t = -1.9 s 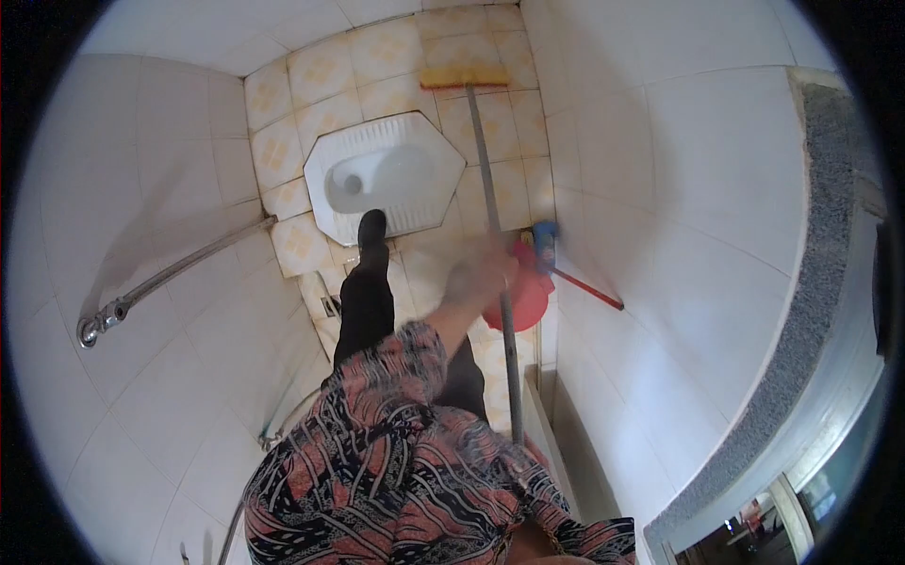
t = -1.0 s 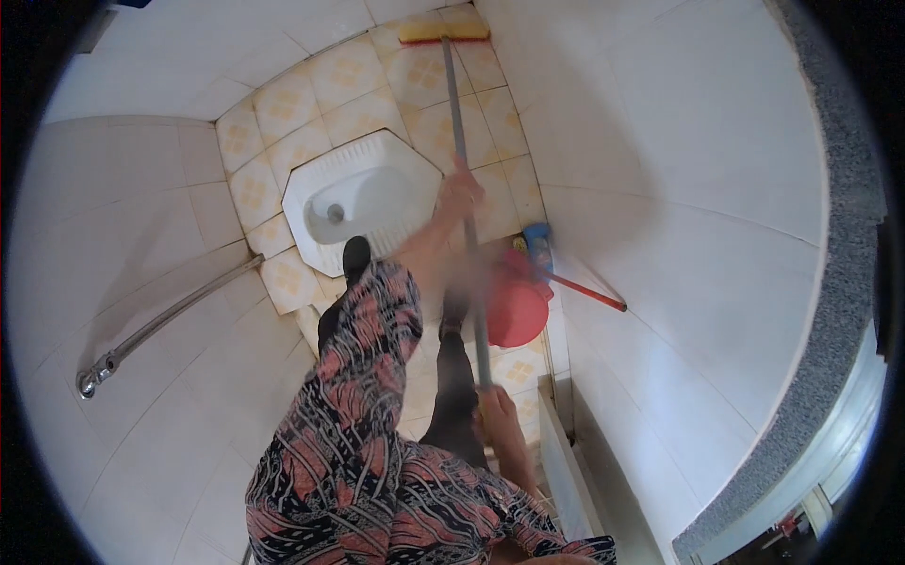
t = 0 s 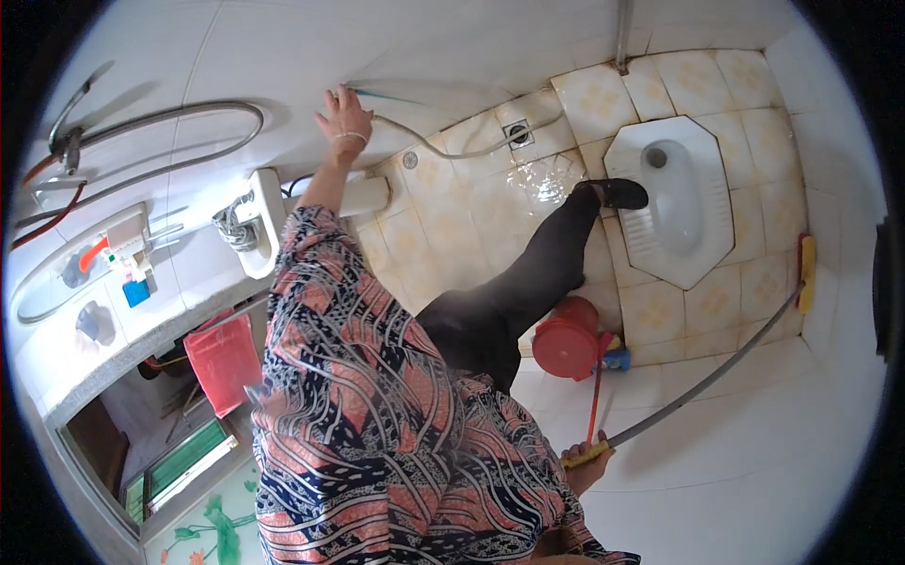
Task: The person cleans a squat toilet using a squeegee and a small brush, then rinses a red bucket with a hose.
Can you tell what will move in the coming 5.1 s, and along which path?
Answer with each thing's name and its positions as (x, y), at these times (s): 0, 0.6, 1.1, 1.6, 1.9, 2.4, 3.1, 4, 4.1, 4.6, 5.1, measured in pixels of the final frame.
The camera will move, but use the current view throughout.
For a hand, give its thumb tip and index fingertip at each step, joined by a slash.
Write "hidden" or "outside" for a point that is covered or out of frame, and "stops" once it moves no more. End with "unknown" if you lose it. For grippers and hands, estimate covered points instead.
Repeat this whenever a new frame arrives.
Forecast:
yellow floor scrubber with long grey handle: (714, 376) (667, 357) (654, 348) (625, 328) (640, 331) (651, 328) (706, 301) (698, 282) (702, 299) (670, 300) (690, 304)
left hand: (369, 110)/(349, 88) (624, 321)/(624, 316) (616, 364)/(613, 352) (546, 345)/(553, 336) (569, 353)/(572, 336) (584, 326)/(584, 319) (682, 298)/(680, 292) (680, 299)/(678, 283) (685, 306)/(685, 292) (638, 316)/(640, 303) (668, 296)/(667, 288)
right hand: (615, 446)/(602, 429) (483, 457)/(465, 451) (447, 404)/(430, 404) (397, 389)/(392, 392) (401, 395)/(397, 396) (435, 390)/(429, 393) (536, 355)/(536, 361) (539, 363)/(540, 362) (543, 359)/(544, 360) (461, 341)/(461, 345) (517, 338)/(515, 342)

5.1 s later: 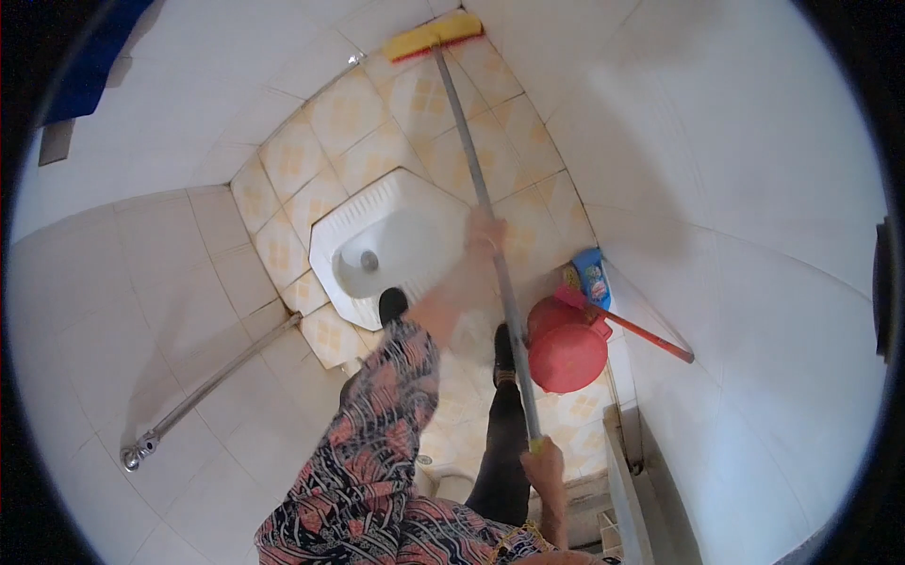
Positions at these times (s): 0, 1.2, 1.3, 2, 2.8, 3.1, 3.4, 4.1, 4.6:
yellow floor scrubber with long grey handle: (481, 192) (382, 261) (389, 265) (322, 259) (321, 277) (303, 273) (331, 257) (366, 285) (339, 267)
left hand: (488, 216)/(480, 217) (421, 271)/(420, 273) (430, 286)/(428, 287) (363, 265)/(365, 264) (365, 283)/(365, 285) (345, 269)/(349, 270) (360, 220)/(377, 229) (435, 305)/(433, 305) (389, 273)/(385, 281)
right hand: (520, 451)/(531, 445) (525, 493)/(528, 504) (535, 501)/(537, 510) (471, 474)/(480, 485) (487, 486)/(498, 481) (489, 462)/(501, 450) (713, 318)/(714, 300) (567, 488)/(587, 477) (506, 475)/(525, 464)

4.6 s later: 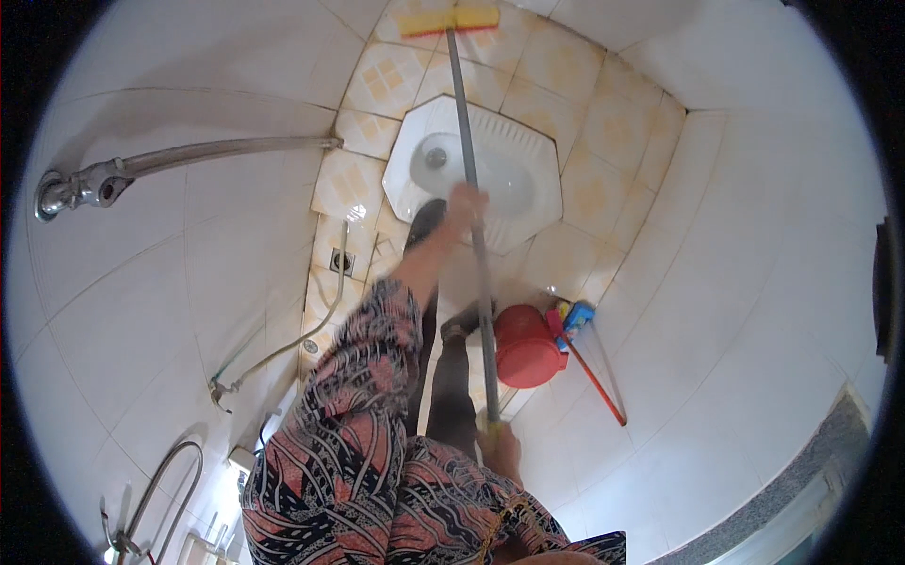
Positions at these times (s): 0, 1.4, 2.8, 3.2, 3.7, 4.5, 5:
yellow floor scrubber with long grey handle: (470, 169) (535, 318) (538, 343) (537, 327) (460, 296) (465, 227) (500, 209)
pink toilet brush with orange-red handle: (591, 374) (591, 374) (591, 374) (591, 374) (591, 373) (577, 253) (515, 44)
left hand: (483, 207)/(474, 208) (523, 373)/(525, 356) (521, 407)/(508, 393) (522, 360)/(508, 350) (476, 327)/(462, 318) (505, 289)/(502, 298) (556, 332)/(552, 340)
right hand: (478, 429)/(492, 427) (486, 539)/(488, 545) (485, 512)/(486, 509) (484, 516)/(486, 510) (602, 388)/(611, 376) (579, 319)/(589, 301) (537, 84)/(539, 70)

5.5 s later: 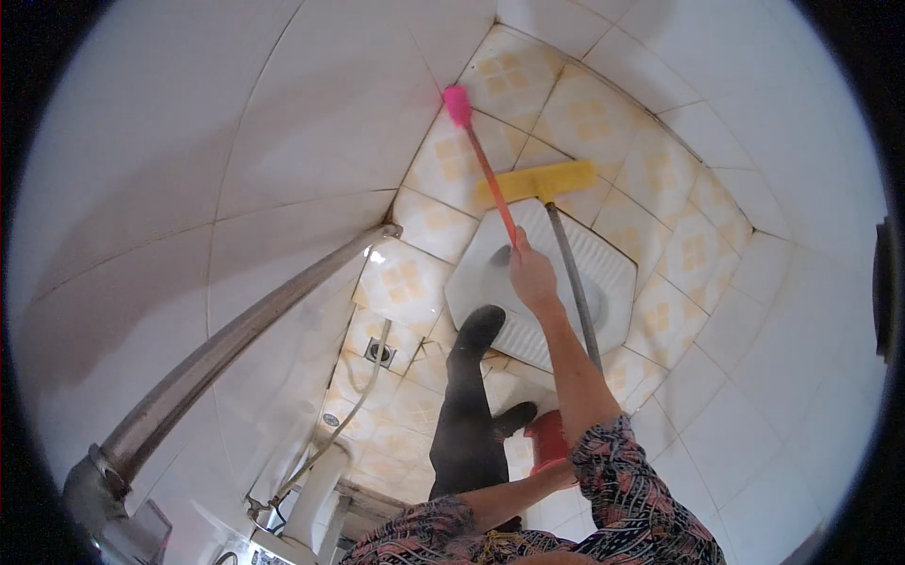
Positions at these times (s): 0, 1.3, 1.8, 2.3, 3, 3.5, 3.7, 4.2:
yellow floor scrubber with long grey handle: (578, 294) (633, 299) (608, 285) (615, 267) (652, 283) (638, 295) stops
pink toilet brush with orange-red handle: (486, 169) (482, 176) (452, 202) (469, 205) (581, 59) (701, 169) (693, 157) (634, 112)
left hand: (624, 447)/(619, 445) (623, 454)/(620, 442) (607, 437)/(604, 422) (621, 392)/(619, 371) (639, 409)/(635, 381) (625, 415)/(621, 390) (627, 419)/(620, 392) (623, 421)/(619, 399)
right hand: (514, 249)/(519, 226) (488, 241)/(491, 231) (467, 272)/(470, 265) (501, 278)/(504, 263) (630, 96)/(624, 80) (747, 243)/(739, 209) (737, 230)/(729, 195) (681, 182)/(675, 161)

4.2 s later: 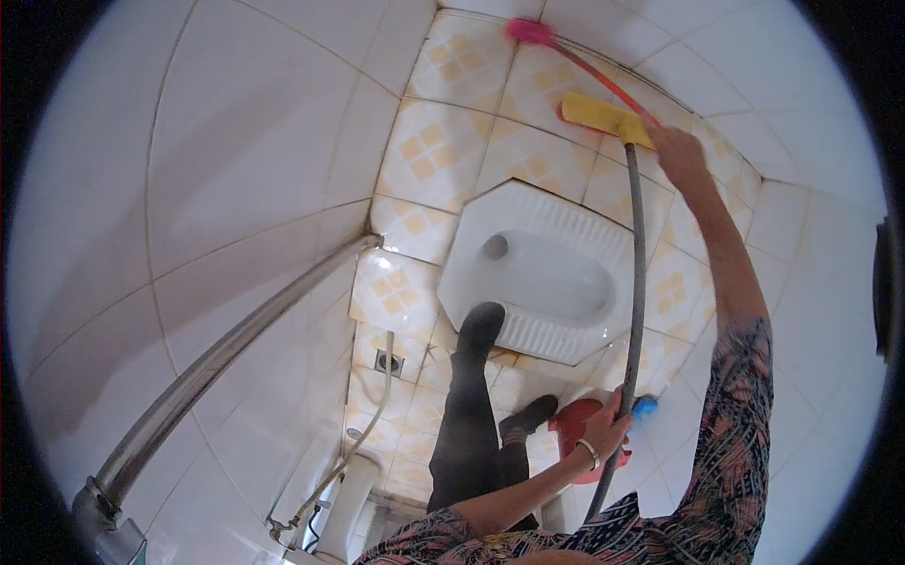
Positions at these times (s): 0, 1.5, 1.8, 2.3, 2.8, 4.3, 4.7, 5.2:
yellow floor scrubber with long grey handle: (639, 275) (632, 258) (626, 257) (633, 252) (626, 254) (588, 282) (593, 290) (570, 275)
pink toilet brush with orange-red handle: (591, 71) (434, 101) (439, 145) (445, 151) (443, 142) (704, 172) (552, 76) (698, 157)
left hand: (631, 414)/(626, 389) (611, 439)/(611, 412) (610, 440)/(611, 414) (622, 438)/(623, 412) (626, 416)/(625, 390) (586, 403)/(582, 381) (593, 402)/(587, 380) (568, 402)/(561, 382)
right hand: (659, 138)/(648, 116) (442, 150)/(437, 145) (480, 205)/(472, 200) (485, 219)/(484, 210) (487, 202)/(485, 201) (733, 250)/(732, 218) (580, 118)/(580, 113) (737, 221)/(736, 200)

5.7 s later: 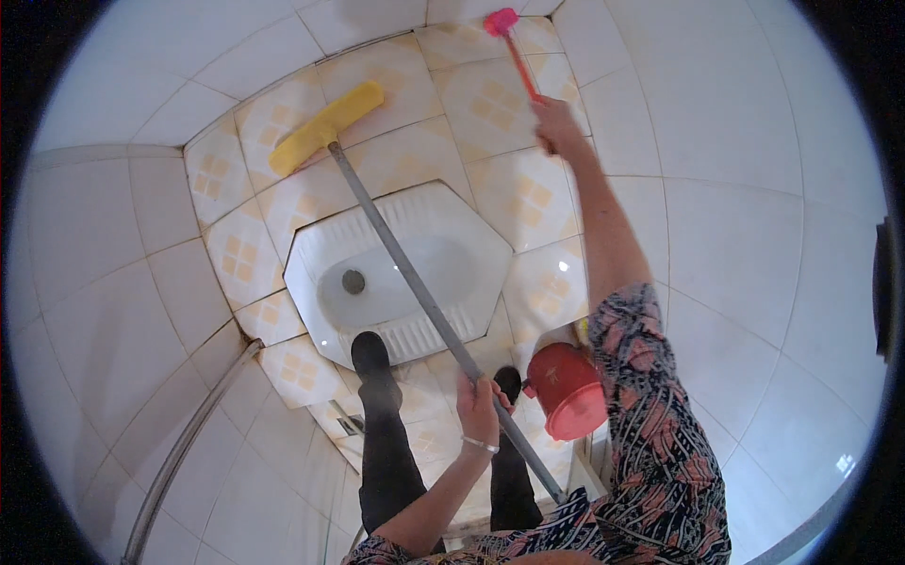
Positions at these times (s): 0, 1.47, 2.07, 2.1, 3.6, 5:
yellow floor scrubber with long grey handle: (406, 268) (425, 292) (434, 320) (433, 322) (377, 337) (388, 324)
pink toilet brush with orange-red handle: (520, 66) (594, 114) (619, 322) (618, 302) (436, 227) (437, 151)
left hand: (486, 376)/(478, 365) (487, 379)/(482, 368) (480, 375)/(477, 367) (478, 376)/(475, 368) (448, 371)/(449, 381) (456, 367)/(475, 365)
right hand: (529, 123)/(531, 122) (610, 168)/(614, 147) (615, 402)/(630, 378) (618, 385)/(631, 360) (471, 308)/(478, 275) (467, 223)/(473, 193)

